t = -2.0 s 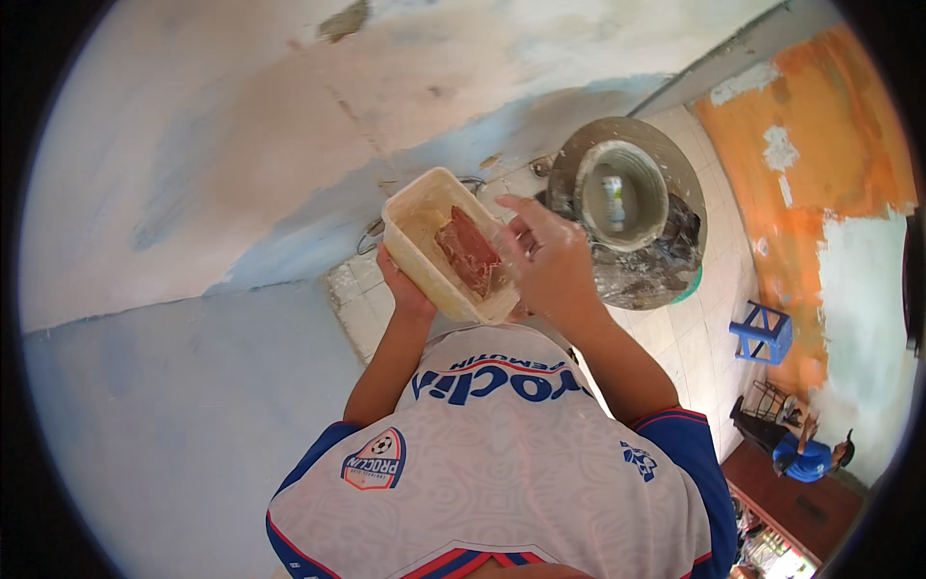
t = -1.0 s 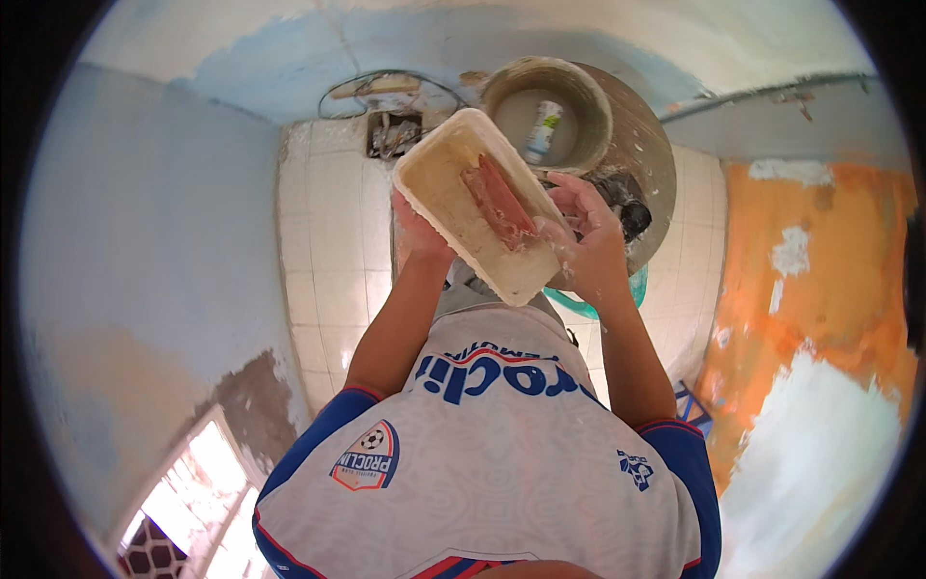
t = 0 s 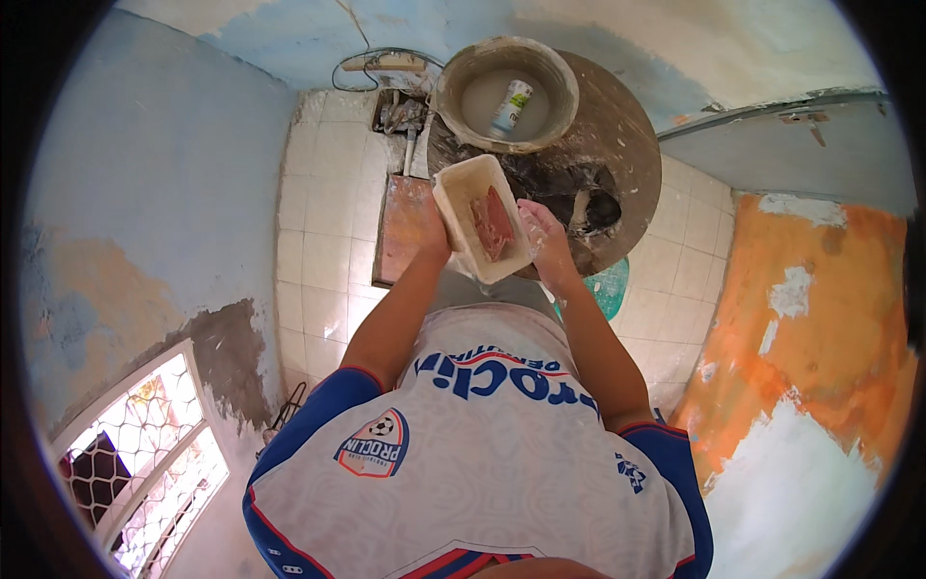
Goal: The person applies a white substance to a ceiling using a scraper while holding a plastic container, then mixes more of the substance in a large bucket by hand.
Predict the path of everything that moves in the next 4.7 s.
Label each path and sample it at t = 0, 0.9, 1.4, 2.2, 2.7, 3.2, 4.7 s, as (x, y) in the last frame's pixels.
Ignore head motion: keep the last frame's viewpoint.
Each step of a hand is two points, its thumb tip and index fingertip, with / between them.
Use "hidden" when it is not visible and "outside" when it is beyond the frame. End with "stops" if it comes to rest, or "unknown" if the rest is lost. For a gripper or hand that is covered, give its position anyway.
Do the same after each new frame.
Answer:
white rectangular plastic container: (483, 219) (473, 205) stops
flat red scraper: (492, 223) (463, 214) stops
small white and blue bottle: (511, 109) (506, 126) (507, 118) (509, 105) (517, 124) (507, 230) (520, 237)
left hand: (427, 191)/(453, 186) (385, 205)/(395, 206) (380, 203)/(387, 203) (423, 195)/(424, 195) (448, 208)/(442, 204) (447, 231)/(442, 219) (459, 234)/(453, 229)
right hand: (525, 213)/(521, 202) (513, 104)/(509, 91) (515, 128)/(509, 119) (519, 121)/(501, 96) (519, 150)/(513, 104) (525, 248)/(502, 212) (544, 244)/(516, 220)

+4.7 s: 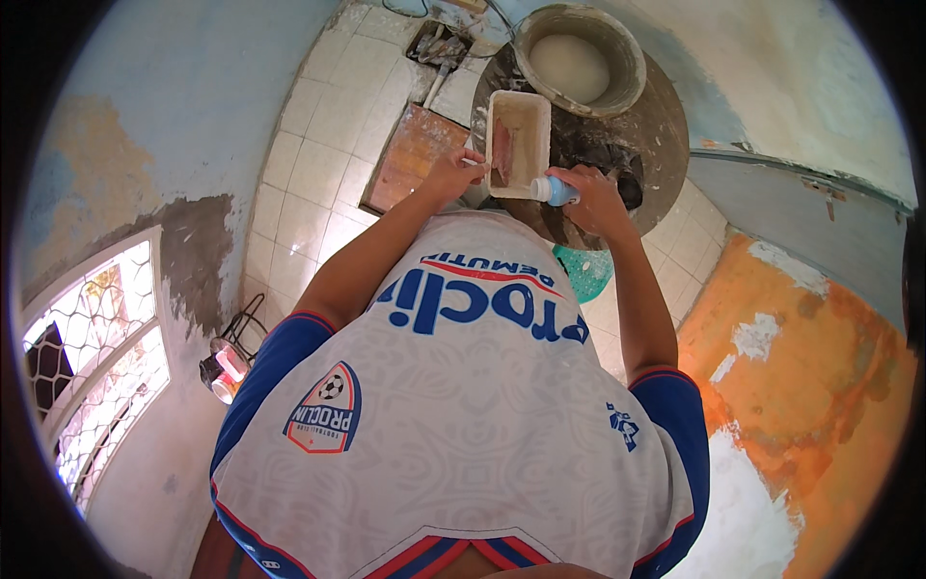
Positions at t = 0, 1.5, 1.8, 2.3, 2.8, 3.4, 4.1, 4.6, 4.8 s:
small white and blue bottle: (556, 190) (575, 61) (569, 69) (567, 66) stops
left hand: (489, 169)/(482, 164) (431, 141)/(436, 149) (430, 150)/(434, 159) (428, 141)/(431, 150) (454, 131)/(456, 141) (471, 131)/(470, 139) (467, 145)/(468, 152) stops
right hand: (572, 204)/(553, 173) (565, 76)/(597, 55) (559, 87)/(581, 69) (561, 96)/(573, 87) (576, 88)/(584, 73) (586, 95)/(587, 77) (584, 92)/(584, 78) (575, 86)/(575, 76) (576, 87)/(575, 74)

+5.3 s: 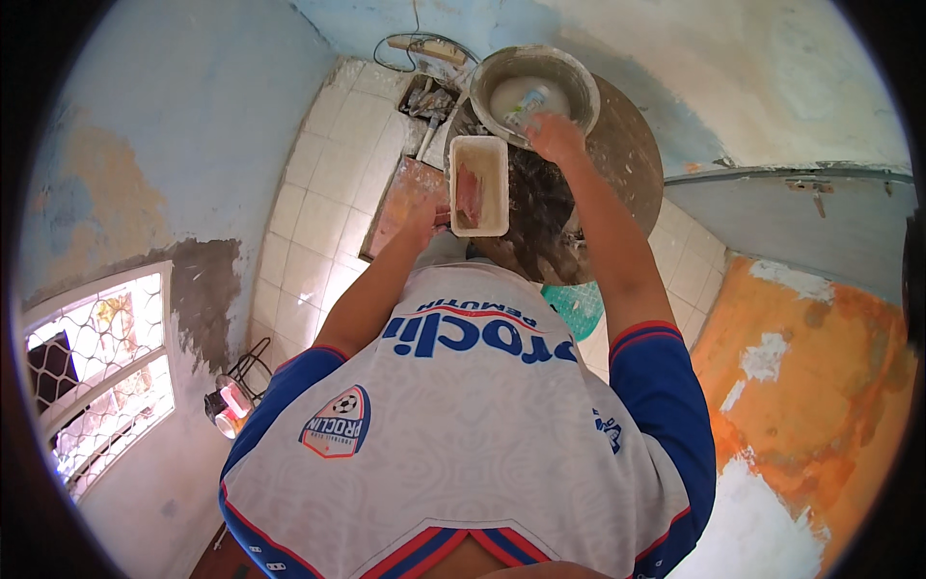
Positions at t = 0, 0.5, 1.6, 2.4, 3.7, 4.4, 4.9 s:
white rectangular plastic container: (479, 185) (479, 185) (478, 187) (477, 202) (207, 123) (185, 98) (197, 41)
flat red scraper: (467, 194) (467, 194) (466, 195) (467, 211) (182, 141) (196, 110) (183, 30)
left hand: (440, 189)/(443, 195) (438, 196)/(440, 201) (446, 198)/(444, 203) (432, 206)/(435, 210) (210, 141)/(229, 112) (181, 116)/(207, 88) (188, 62)/(220, 32)
right hand: (530, 121)/(538, 102) (521, 121)/(536, 101) (501, 193)/(512, 186) (513, 210)/(517, 202) (214, 155)/(205, 140) (187, 99)/(175, 88) (208, 44)/(201, 33)

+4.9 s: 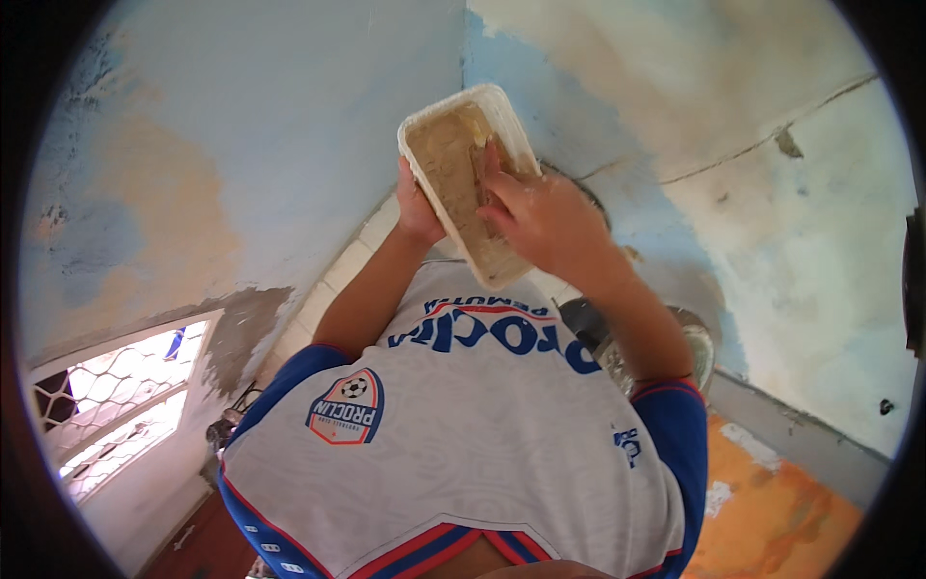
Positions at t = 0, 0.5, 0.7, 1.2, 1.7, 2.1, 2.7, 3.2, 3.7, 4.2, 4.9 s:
white rectangular plastic container: (472, 178) (472, 112) (472, 86) (463, 83) (462, 68) (469, 66) (468, 64) (473, 78) (465, 77) (460, 71) (462, 67)
flat red scraper: (488, 171) (502, 70) (480, 48) (461, 45) (470, 35) (477, 35) (460, 33) (480, 35) (474, 34) (471, 32) (449, 44)
right hand: (497, 213)/(481, 165) (512, 105)/(525, 86) (494, 83)/(509, 61) (461, 71)/(476, 52) (465, 64)/(483, 42) (465, 61)/(485, 42) (458, 57)/(472, 46) (475, 44)/(492, 44) (458, 53)/(490, 26) (463, 42)/(486, 25) (448, 52)/(472, 42)

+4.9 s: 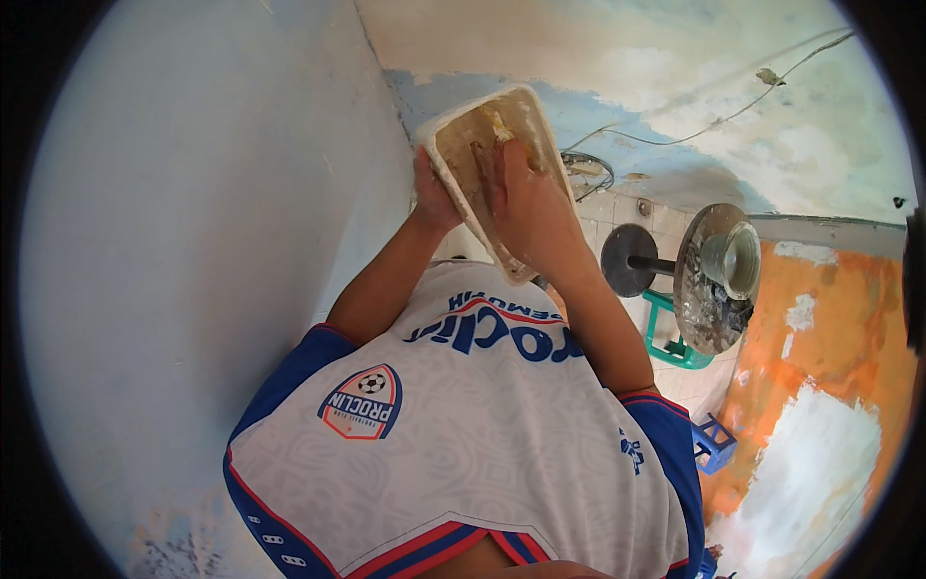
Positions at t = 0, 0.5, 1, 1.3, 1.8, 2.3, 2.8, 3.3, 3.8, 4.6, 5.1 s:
white rectangular plastic container: (496, 174) (496, 178) (494, 172) (495, 173) (489, 181) (490, 182) (488, 161) (493, 115) (495, 102) (489, 99) (506, 92)
flat red scraper: (489, 169) (499, 162) (499, 168) (504, 168) (507, 169) (494, 185) (485, 160) (503, 104) (502, 86) (498, 84) (502, 92)
left hand: (409, 143)/(480, 119) (413, 139)/(477, 116) (405, 145)/(475, 116) (410, 141)/(477, 115) (399, 148)/(475, 120) (399, 147)/(476, 119) (388, 146)/(460, 106) (389, 103)/(452, 64) (393, 94)/(449, 54) (396, 109)/(444, 65) (414, 98)/(458, 60)
right hand: (499, 182)/(510, 153) (505, 190)/(510, 179) (511, 195)/(512, 183) (517, 196)/(518, 180) (514, 202)/(516, 193) (505, 211)/(506, 204) (502, 185)/(501, 173) (524, 129)/(519, 118) (526, 108)/(522, 100) stops

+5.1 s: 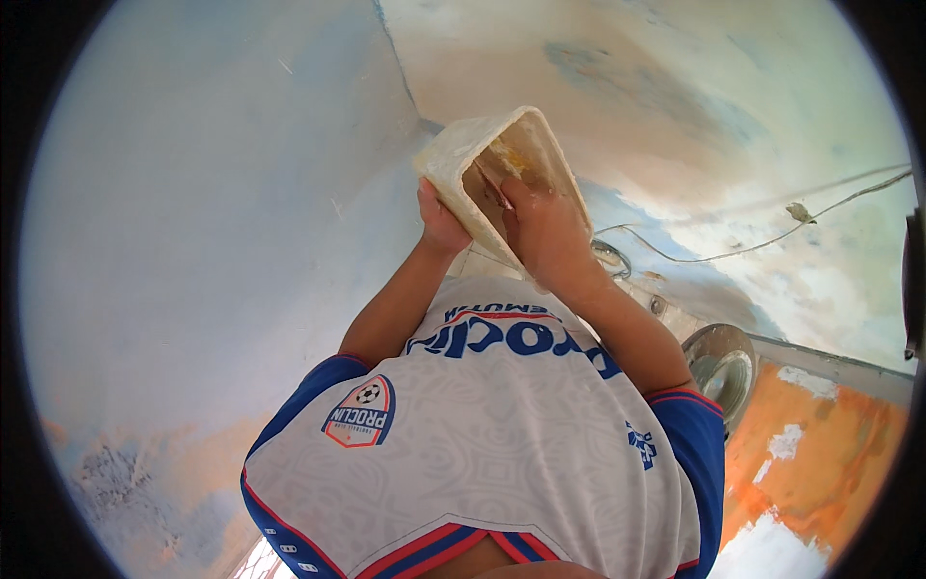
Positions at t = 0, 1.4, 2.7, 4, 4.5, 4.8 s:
white rectangular plastic container: (503, 187) (479, 193) (468, 183) hidden hidden hidden
flat red scraper: (493, 190) (502, 185) (476, 178) (420, 181) (418, 197) (433, 179)
left hand: (411, 177)/(469, 142) (384, 187)/(443, 146) (380, 166)/(439, 138) unknown
right hand: (507, 209)/(508, 198) (514, 214)/(509, 191) (478, 204)/(490, 192) (429, 207)/(433, 194) (440, 211)/(437, 202) (446, 194)/(443, 183)

